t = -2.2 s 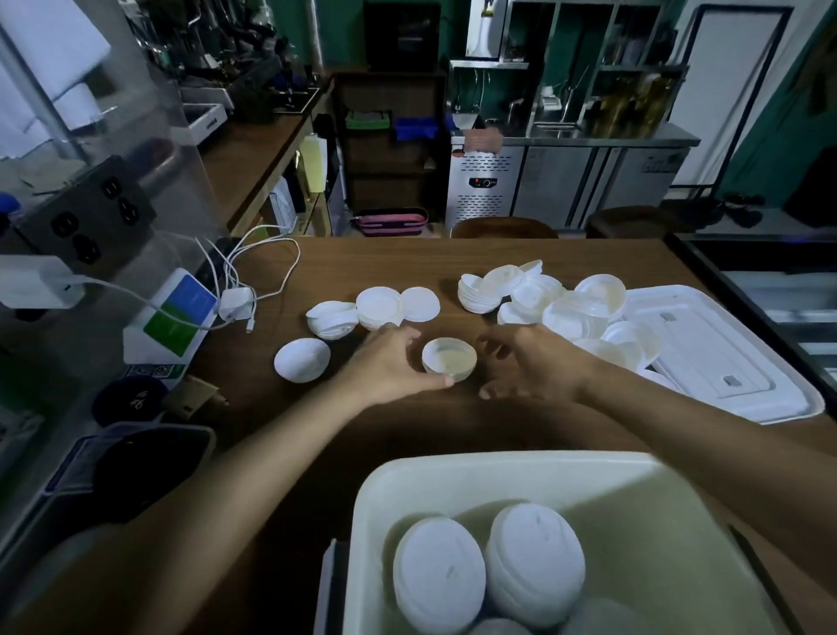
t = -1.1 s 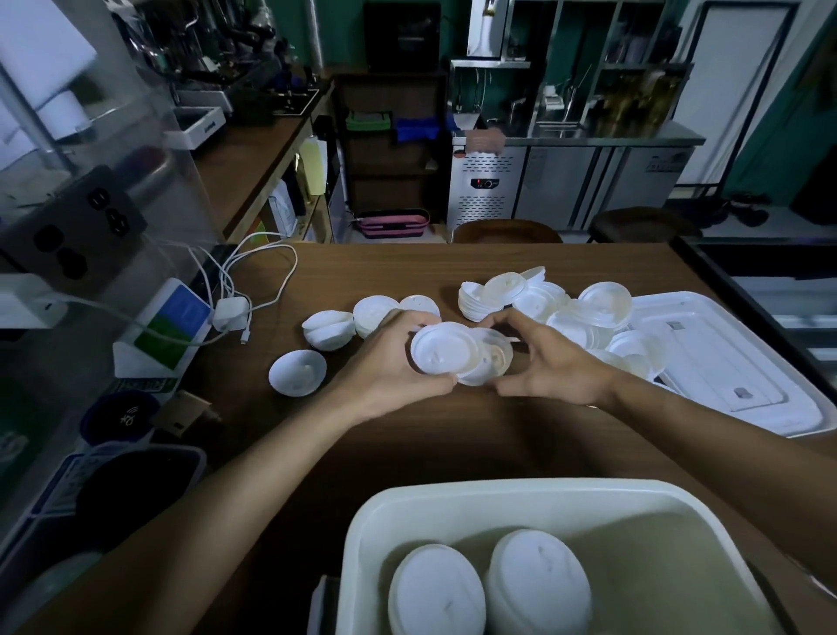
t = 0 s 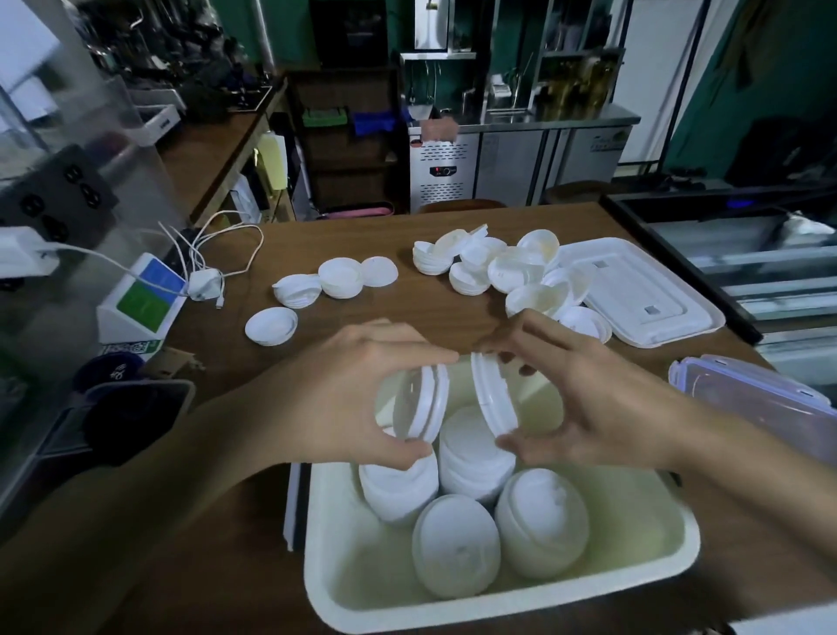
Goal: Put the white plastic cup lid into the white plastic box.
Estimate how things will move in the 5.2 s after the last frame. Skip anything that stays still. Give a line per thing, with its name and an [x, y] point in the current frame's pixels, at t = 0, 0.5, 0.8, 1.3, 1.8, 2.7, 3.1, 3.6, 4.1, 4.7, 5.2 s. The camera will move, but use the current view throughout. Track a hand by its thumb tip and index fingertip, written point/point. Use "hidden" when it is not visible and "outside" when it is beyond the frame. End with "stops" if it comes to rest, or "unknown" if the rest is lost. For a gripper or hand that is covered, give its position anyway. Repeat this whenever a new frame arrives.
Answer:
small stack of white cup lids: [418, 402] [409, 450] [405, 456] [408, 472] [405, 472] [367, 442] stops
small stack of white cup lids: [493, 395] [479, 430] [468, 440] [472, 446] [467, 447] [444, 424] stops
white plastic cup lid: [271, 326] [271, 326] [271, 326] [271, 326] [271, 326] [271, 326] [271, 326] [277, 320] [292, 309] [348, 307] [373, 368]
white plastic cup lid: [297, 287] [297, 287] [297, 287] [297, 287] [297, 287] [297, 287] [297, 287] [299, 290] [319, 279] [410, 268] [453, 361]
left hand: [430, 446]/[461, 351] [410, 483]/[427, 422] [421, 483]/[401, 435] [416, 497]/[401, 456] [405, 480]/[383, 453] [333, 297]/[327, 284] [311, 325]/[273, 291] [294, 334]/[262, 309] [307, 327]/[286, 289] [358, 346]/[366, 267] [372, 415]/[393, 314]
right hand: [504, 445]/[484, 359] [479, 469]/[455, 407] [467, 462]/[452, 419] [478, 478]/[457, 415] [466, 478]/[456, 409] [381, 324]/[387, 296] [358, 305]/[351, 272] [306, 296]/[300, 273] [324, 273]/[318, 260] [422, 257]/[411, 231] [471, 347]/[472, 327]

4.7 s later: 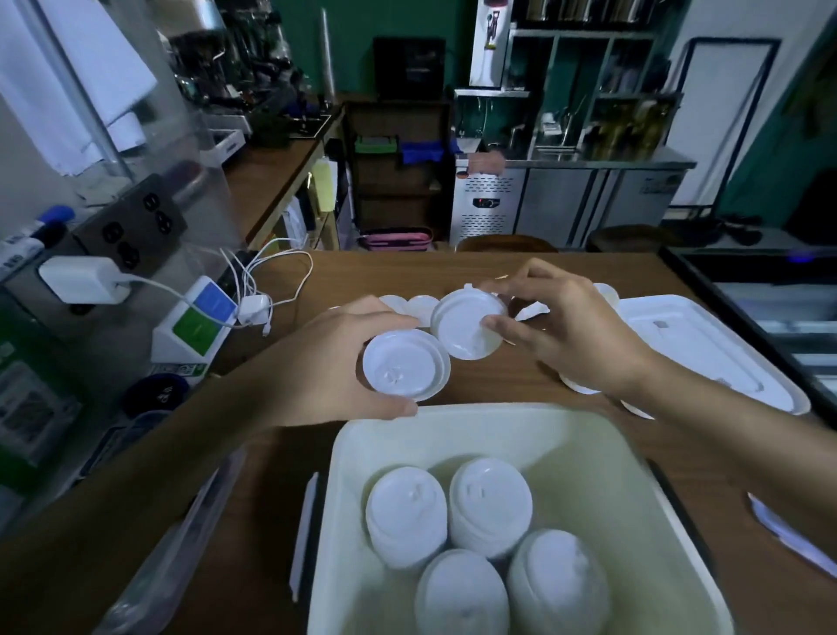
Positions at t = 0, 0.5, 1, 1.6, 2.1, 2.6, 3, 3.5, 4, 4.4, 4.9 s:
white plastic cup lid: [405, 365] [428, 436] [412, 504] [417, 504] [418, 510] [439, 513] [429, 517] stops
white plastic cup lid: [468, 323] [513, 436] [492, 486] [488, 494] [491, 497] [506, 498] [515, 495] stops
small stack of white cup lids: [422, 308] [422, 308] [422, 308] [422, 308] [422, 308] [422, 308] [422, 308] [422, 308] [390, 311] [408, 333] [419, 327]
small stack of white cup lids: hidden hidden hidden hidden hidden hidden hidden hidden [394, 320] [412, 341] [433, 330]
left hand: [417, 414]/[429, 327] [429, 498]/[460, 387] [378, 489]/[448, 437] [423, 543]/[407, 499] [423, 553]/[410, 490] [451, 556]/[423, 502] [486, 515]/[456, 451] [398, 349]/[392, 328] [404, 332]/[373, 287] [419, 351]/[400, 322] [436, 348]/[419, 314]
right hand: [488, 320]/[478, 291] [542, 433]/[545, 410] [508, 470]/[516, 460] [492, 531]/[489, 467] [494, 520]/[476, 456] [508, 531]/[492, 468] [512, 497]/[503, 441] [461, 359]/[458, 325] [426, 336]/[423, 295] [428, 352]/[422, 305] [432, 353]/[427, 315]

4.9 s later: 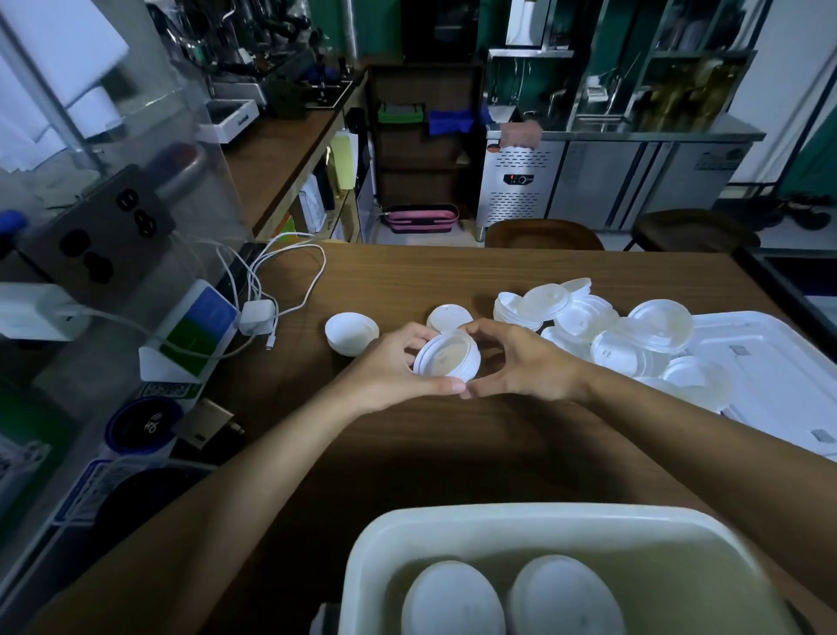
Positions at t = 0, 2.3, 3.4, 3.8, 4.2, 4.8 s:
small stack of white cup lids: [445, 357] outside outside stops
small stack of white cup lids: [462, 363] outside outside stops
left hand: [466, 391]/[445, 340] outside outside [465, 446]/[460, 435] [389, 365]/[361, 321] [386, 362]/[347, 327]
right hand: [460, 394]/[455, 341] outside outside [542, 500]/[560, 471] [481, 382]/[479, 332] [430, 344]/[433, 300]

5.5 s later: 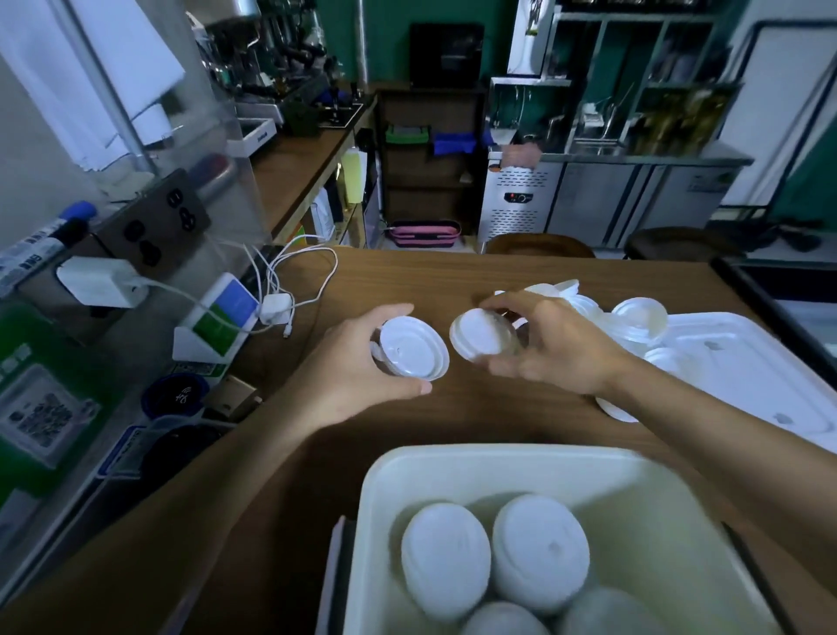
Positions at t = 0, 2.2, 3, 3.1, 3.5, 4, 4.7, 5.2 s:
small stack of white cup lids: [413, 350] [505, 633] [498, 623] stops
white plastic cup lid: [480, 335] [607, 627] [615, 617] stops
small stack of white cup lids: hidden [392, 342] [392, 342] [392, 342] [392, 342] [417, 337] [438, 339] [437, 360]
white plastic cup lid: [509, 307] [509, 307] [509, 307] [509, 307] [509, 307] [509, 309] [493, 322] [501, 333]
small stack of white cup lids: hidden hidden hidden hidden hidden [508, 317] [488, 338] [488, 347]
left hand: [432, 393]/[413, 306] outside [491, 455]/[491, 427] [465, 400]/[464, 384] [419, 356]/[389, 310] [433, 355]/[407, 314] [457, 362]/[438, 309] [461, 394]/[449, 317]
right hand: [478, 369]/[480, 315] outside/[582, 602] [560, 478]/[557, 424] [541, 434]/[540, 390] [513, 342]/[516, 300] [502, 320]/[502, 278] [484, 340]/[484, 310] [492, 367]/[488, 315]

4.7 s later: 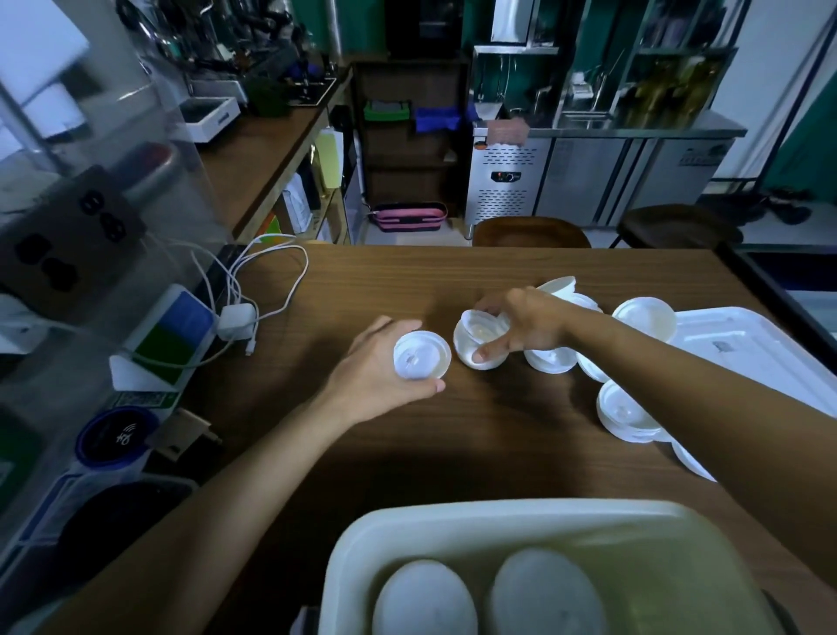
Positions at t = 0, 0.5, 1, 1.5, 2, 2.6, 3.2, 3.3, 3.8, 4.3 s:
small stack of white cup lids: [421, 356] [418, 388] [478, 495] [521, 623] outside outside outside outside outside outside
white plastic cup lid: [483, 331] [492, 351] [578, 475] [675, 634] outside outside outside outside outside outside
left hand: [443, 386]/[420, 322] [447, 441]/[430, 342] [503, 633]/[533, 437] outside/[596, 627] outside outside outside outside outside/[574, 605] [532, 392]/[526, 367]
right hand: [473, 356]/[473, 318] [483, 398]/[477, 331] [571, 574]/[564, 409] outside/[629, 563] outside outside outside outside outside/[623, 595] [645, 431]/[650, 381]

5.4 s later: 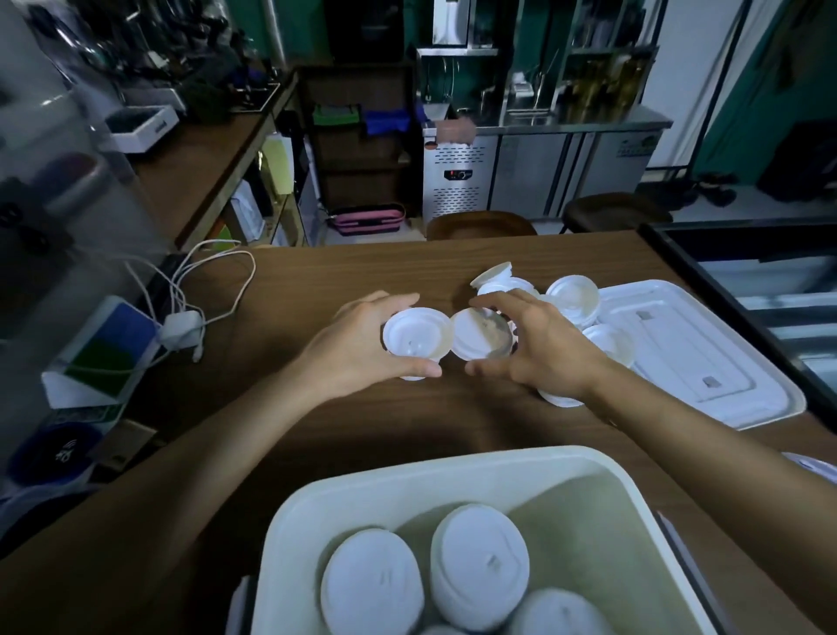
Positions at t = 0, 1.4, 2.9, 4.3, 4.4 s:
small stack of white cup lids: [417, 336] outside outside hidden hidden
small stack of white cup lids: [480, 334] [576, 625] [564, 613] stops
small stack of white cup lids: [413, 374] [413, 374] [413, 374] [417, 355] [415, 357]
small stack of white cup lids: [499, 346] [499, 346] [499, 346] [466, 343] [465, 346]
left hand: [444, 372]/[419, 297] outside [452, 470]/[457, 449] [425, 385]/[411, 331] [423, 389]/[411, 333]
right hand: [465, 372]/[471, 305] outside [552, 508]/[541, 441] [475, 343]/[479, 338] [476, 348]/[479, 343]

